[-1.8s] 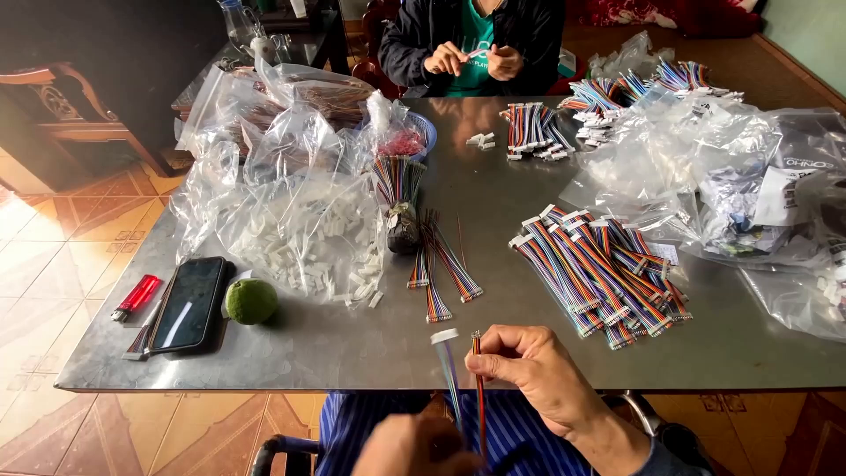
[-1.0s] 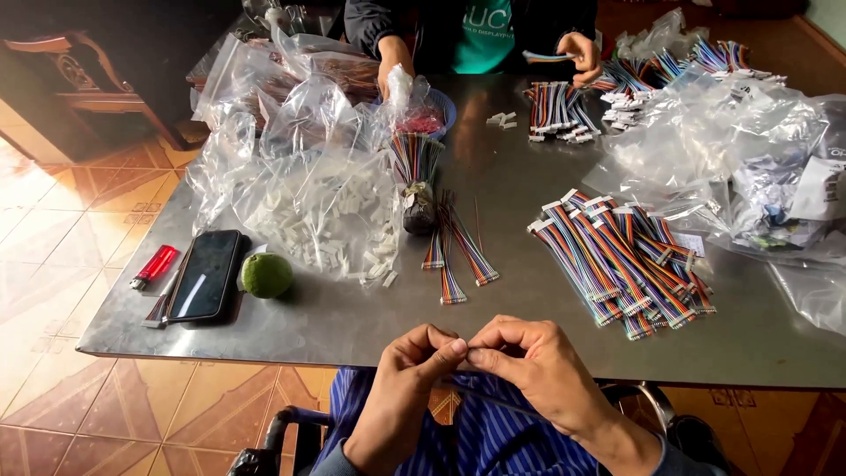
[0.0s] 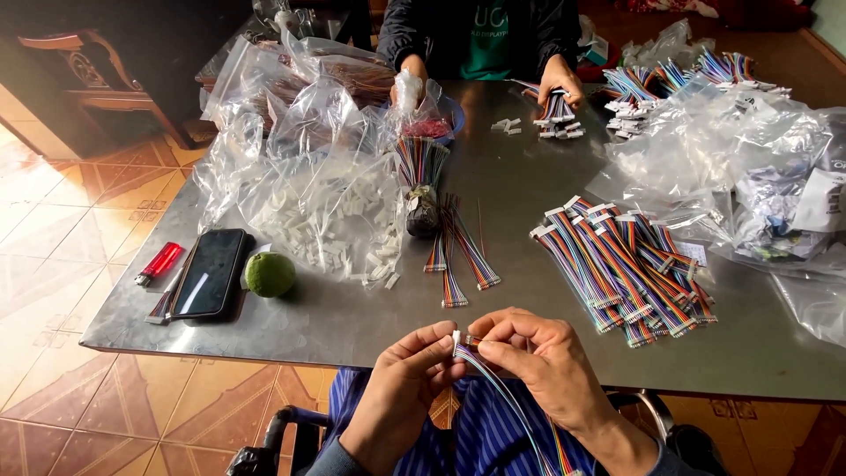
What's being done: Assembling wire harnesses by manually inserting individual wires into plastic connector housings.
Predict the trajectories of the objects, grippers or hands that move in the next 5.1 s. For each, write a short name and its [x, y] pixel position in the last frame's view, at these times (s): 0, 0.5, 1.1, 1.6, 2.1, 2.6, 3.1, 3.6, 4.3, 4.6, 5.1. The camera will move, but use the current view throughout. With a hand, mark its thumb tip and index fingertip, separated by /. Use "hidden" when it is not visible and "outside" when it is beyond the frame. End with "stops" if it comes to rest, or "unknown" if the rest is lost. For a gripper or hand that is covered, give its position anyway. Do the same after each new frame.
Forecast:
multicolored wire harness: [518, 401] [523, 400] [517, 403] [522, 405] [524, 396] [520, 388] [518, 376] [522, 374] [523, 371] [522, 369] [516, 363]
left hand: [450, 342]/[455, 329] [456, 341]/[463, 334] [455, 342]/[463, 333] [456, 344]/[464, 334] [456, 331]/[465, 321] [461, 326]/[466, 313] [459, 322]/[460, 313] stops
right hand: [481, 345]/[482, 361] [481, 345]/[480, 360] [480, 344]/[480, 358] [481, 348]/[484, 364] [481, 335]/[481, 349] [480, 327]/[486, 346] [476, 321]/[468, 334] [475, 321]/[474, 333] [467, 325]/[472, 332] [466, 327]/[472, 334] [471, 322]/[474, 331]

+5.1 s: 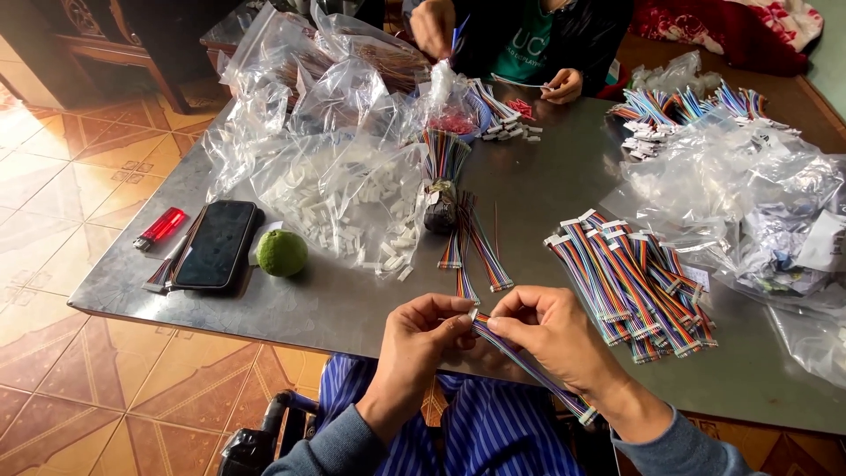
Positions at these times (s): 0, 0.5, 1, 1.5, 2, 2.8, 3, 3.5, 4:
multicolored wire harness: [531, 366] [531, 367] [525, 366] [499, 356] [510, 372] [489, 382] [489, 380] [493, 382] [498, 383]
right hand: [488, 321]/[491, 331] [488, 320]/[490, 328] [480, 323]/[483, 329] [479, 324]/[477, 333] [479, 325]/[473, 334] [482, 326]/[484, 346] [482, 325]/[483, 345] [484, 330]/[482, 326] [486, 334]/[486, 320]

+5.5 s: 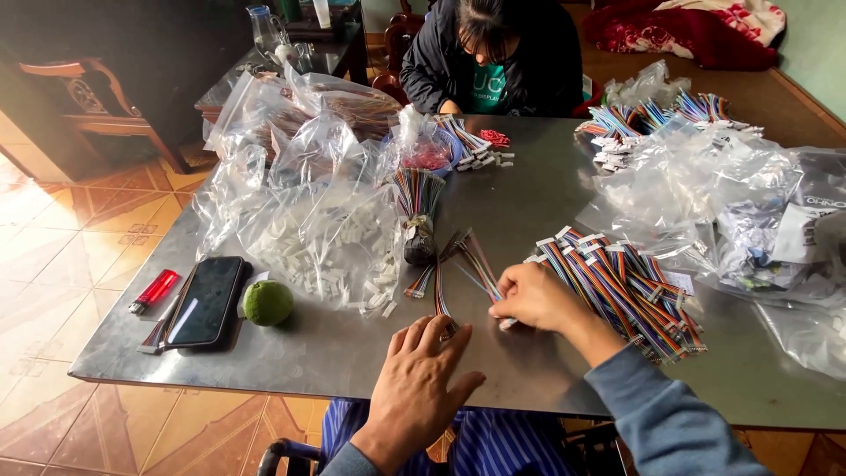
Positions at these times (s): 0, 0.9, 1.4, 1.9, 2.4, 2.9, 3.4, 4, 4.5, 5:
multicolored wire harness: [485, 279] [481, 331] [447, 315] [459, 326] [480, 337] [481, 338] [491, 394] [491, 435] [497, 443] [502, 448]
left hand: [483, 376]/[468, 330] [490, 402]/[461, 366] [445, 360]/[447, 372] [450, 359]/[448, 380] [459, 373]/[460, 386] [465, 383]/[462, 391] [478, 463]/[471, 463] [468, 378]/[466, 384] [470, 383]/[458, 386] [472, 386]/[466, 394]
right hand: [496, 314]/[507, 304] [467, 333]/[480, 345] [481, 324]/[463, 343] [456, 355]/[454, 365] [451, 365]/[456, 370] [457, 365]/[464, 368] [485, 344]/[487, 345] [455, 396]/[469, 407] [457, 395]/[474, 408] [461, 407]/[496, 411]

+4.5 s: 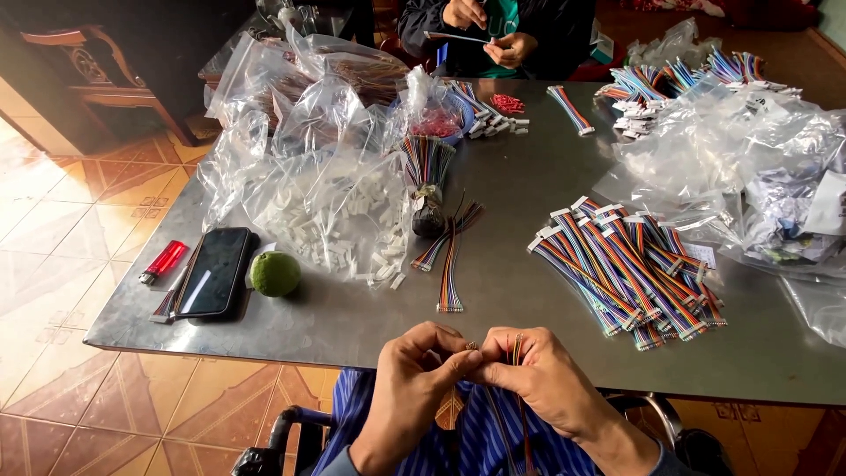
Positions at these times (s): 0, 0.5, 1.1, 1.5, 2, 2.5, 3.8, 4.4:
multicolored wire harness: [505, 413] [511, 418] [488, 359] [518, 347] [510, 347] [508, 346] [517, 347] [493, 328]
small white plastic connector housing: [397, 280] [397, 280] [397, 280] [418, 296] [448, 317] [430, 321] stops
left hand: [479, 354]/[467, 357] [481, 357]/[475, 364] [466, 335]/[462, 349] [397, 281]/[395, 282] [443, 313]/[457, 311] [450, 310]/[458, 315] [478, 358]/[488, 353] [496, 366]/[492, 377]
right hand: [465, 366]/[483, 378] [469, 377]/[505, 381] [467, 344]/[472, 359] [493, 325]/[507, 345] [480, 332]/[486, 353] [476, 329]/[485, 348] [503, 299]/[500, 297] [521, 294]/[503, 286]

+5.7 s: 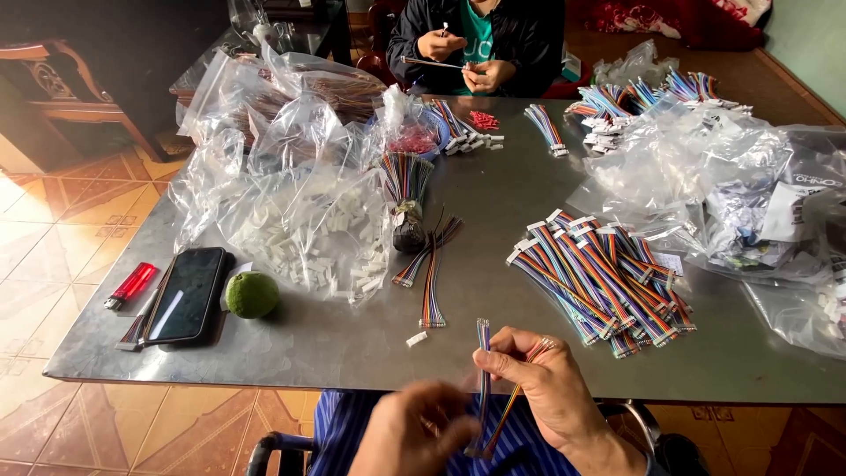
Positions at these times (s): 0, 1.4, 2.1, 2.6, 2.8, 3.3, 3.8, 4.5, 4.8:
multicolored wire harness: [490, 394] [486, 382] [519, 381] [498, 356] stops
small white plastic connector housing: [416, 338] hidden [416, 338] [440, 335] [443, 334] stops
left hand: [481, 425]/[470, 408] [455, 354]/[445, 367] [427, 351]/[417, 325] [439, 334]/[445, 330] [439, 335]/[445, 319] [441, 335]/[450, 326] [444, 337]/[452, 325] [444, 344]/[451, 328] [443, 344]/[451, 329]
right hand: [478, 357]/[488, 371] [457, 375]/[476, 393] [479, 351]/[489, 367] [466, 349]/[469, 363] [463, 350]/[458, 361] [458, 352]/[456, 362] [460, 348]/[465, 365] [461, 349]/[472, 367] [455, 352]/[458, 367]

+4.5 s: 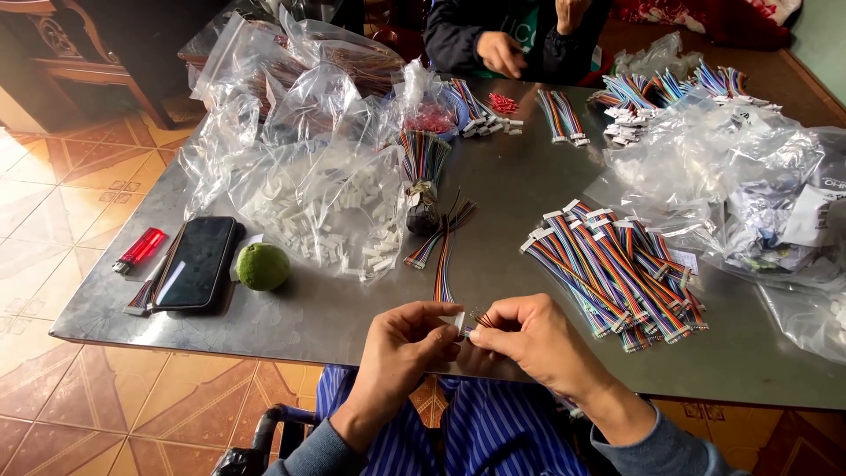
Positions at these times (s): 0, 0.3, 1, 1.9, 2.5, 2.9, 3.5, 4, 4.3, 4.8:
multicolored wire harness: [509, 346] [505, 343] [498, 339] [492, 330] [479, 348] [500, 362] [477, 313] [489, 334] [491, 367] [500, 396]
small white plastic connector housing: [459, 321] [459, 321] [459, 321] [455, 318] [460, 312] [469, 297] [465, 227] [486, 257] [489, 292] [450, 342]
left hand: [455, 326]/[462, 310] [453, 326]/[461, 311] [455, 325]/[460, 308] [451, 320]/[456, 306] [458, 316]/[460, 331] [452, 313]/[465, 317] [491, 361]/[478, 381] [496, 401]/[480, 410] [499, 434]/[477, 442] [496, 352]/[476, 311]
right hand: [471, 332]/[482, 350] [466, 335]/[468, 350] [467, 332]/[474, 348] [463, 328]/[478, 345] [461, 326]/[461, 341] [473, 310]/[465, 323] [476, 354]/[488, 365] [489, 341]/[489, 338] [495, 328]/[498, 325] [473, 352]/[488, 361]

